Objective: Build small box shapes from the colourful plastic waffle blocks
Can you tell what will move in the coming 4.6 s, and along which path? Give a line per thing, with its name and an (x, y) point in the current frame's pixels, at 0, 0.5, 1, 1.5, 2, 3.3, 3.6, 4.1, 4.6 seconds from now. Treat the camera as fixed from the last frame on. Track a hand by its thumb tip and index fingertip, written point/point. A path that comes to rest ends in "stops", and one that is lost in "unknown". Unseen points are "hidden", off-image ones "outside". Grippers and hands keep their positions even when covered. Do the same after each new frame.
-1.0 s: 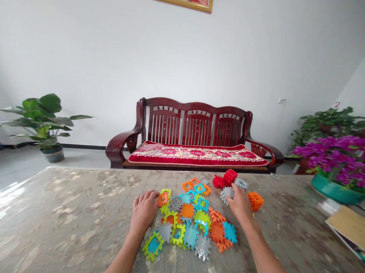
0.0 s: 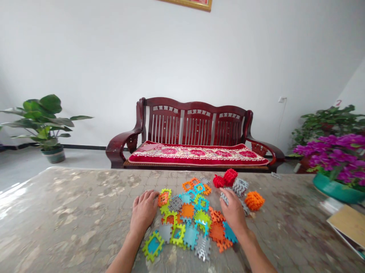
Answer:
left hand: (157, 199)/(159, 195) (156, 199)/(159, 195) (162, 202)/(160, 195) (160, 202)/(160, 195) (160, 203)/(160, 194) (159, 206)/(161, 198) (161, 207)/(166, 201) (164, 208)/(171, 200) (165, 208)/(172, 200)
right hand: (224, 199)/(219, 189) (213, 212)/(208, 204) (217, 204)/(212, 199) (228, 201)/(222, 196) (230, 202)/(224, 198) (223, 205)/(217, 202) (219, 208)/(215, 202) stops

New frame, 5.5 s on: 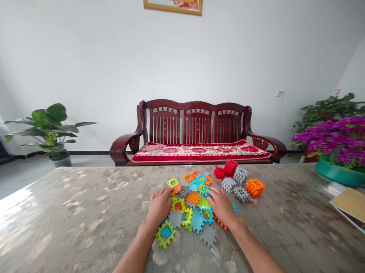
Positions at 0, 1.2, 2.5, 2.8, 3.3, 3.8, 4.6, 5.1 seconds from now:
blue hollow waffle piece: (205, 190) (219, 193) (224, 198) (231, 198) (230, 204) (230, 208) (228, 205) (236, 207)
right hand: (210, 197)/(205, 194) (222, 187)/(218, 186) (227, 193)/(223, 191) (234, 196)/(231, 191) (233, 202)/(226, 193) (234, 207)/(227, 203) (233, 208)/(223, 202) (242, 213)/(240, 215)

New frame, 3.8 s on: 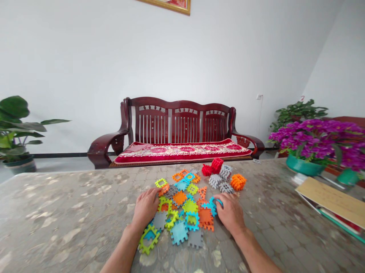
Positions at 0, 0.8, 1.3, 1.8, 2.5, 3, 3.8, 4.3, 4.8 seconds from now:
grey waffle block stack: (226, 188) (226, 188) (226, 188) (226, 188) (226, 188) (224, 190) (228, 190) (252, 191) (251, 193)
blue hollow waffle piece: (216, 202) (214, 200) (221, 201) (237, 197) hidden hidden hidden (239, 198) (239, 198)
right hand: (219, 201)/(213, 198) (219, 202)/(210, 198) (226, 207)/(224, 208) (241, 200)/(239, 199) (226, 193)/(230, 184) (224, 195)/(228, 187) (227, 194)/(232, 185) (248, 194)/(258, 189) (249, 196)/(258, 190)

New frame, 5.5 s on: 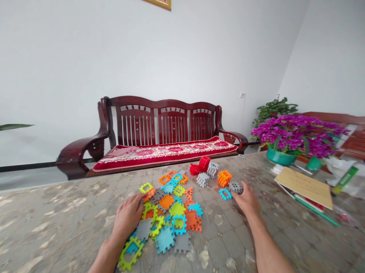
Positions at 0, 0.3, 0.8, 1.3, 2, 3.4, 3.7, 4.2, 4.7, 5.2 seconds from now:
blue hollow waffle piece: (225, 193) (225, 193) (224, 193) (211, 192) (209, 192) (197, 192) stops
blue hollow waffle piece: (177, 178) (177, 178) (177, 178) (177, 178) (177, 178) (201, 182) (212, 191) (210, 192) (212, 189) (212, 187)
right hand: (234, 191)/(242, 182) (235, 188)/(239, 182) (225, 192)/(222, 190) (214, 196)/(208, 192) (211, 192)/(209, 185) (207, 180)/(205, 176) (219, 186)/(217, 184) (213, 189)/(214, 185) (214, 191)/(215, 185) (214, 188)/(214, 181)

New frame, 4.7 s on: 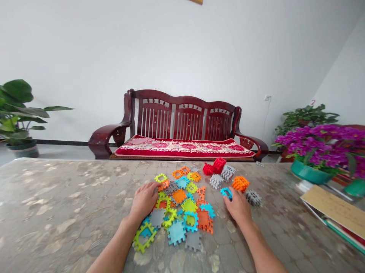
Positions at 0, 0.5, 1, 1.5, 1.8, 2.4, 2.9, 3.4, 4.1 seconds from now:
blue hollow waffle piece: (190, 221) (190, 221) (190, 221) (190, 221) (190, 221) (190, 221) (195, 213) (216, 201) (217, 200)
right hand: (227, 195)/(229, 189) (228, 192)/(229, 185) (207, 197)/(202, 194) (195, 191)/(189, 190) (207, 204)/(202, 198) (194, 204)/(189, 200) (201, 207)/(193, 206) (223, 198)/(213, 192) (218, 204)/(219, 193)

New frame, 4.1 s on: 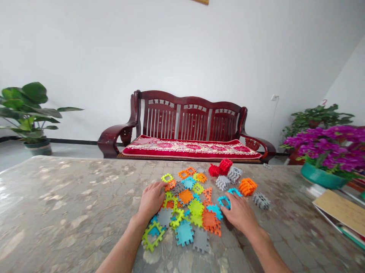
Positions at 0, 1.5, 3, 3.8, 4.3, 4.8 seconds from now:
blue hollow waffle piece: (224, 202) (236, 192) stops
right hand: (225, 205)/(226, 195) (241, 196)/(245, 189) (237, 194)/(239, 187) (202, 190)/(196, 182) (195, 190)/(185, 180) (194, 189)/(191, 180)

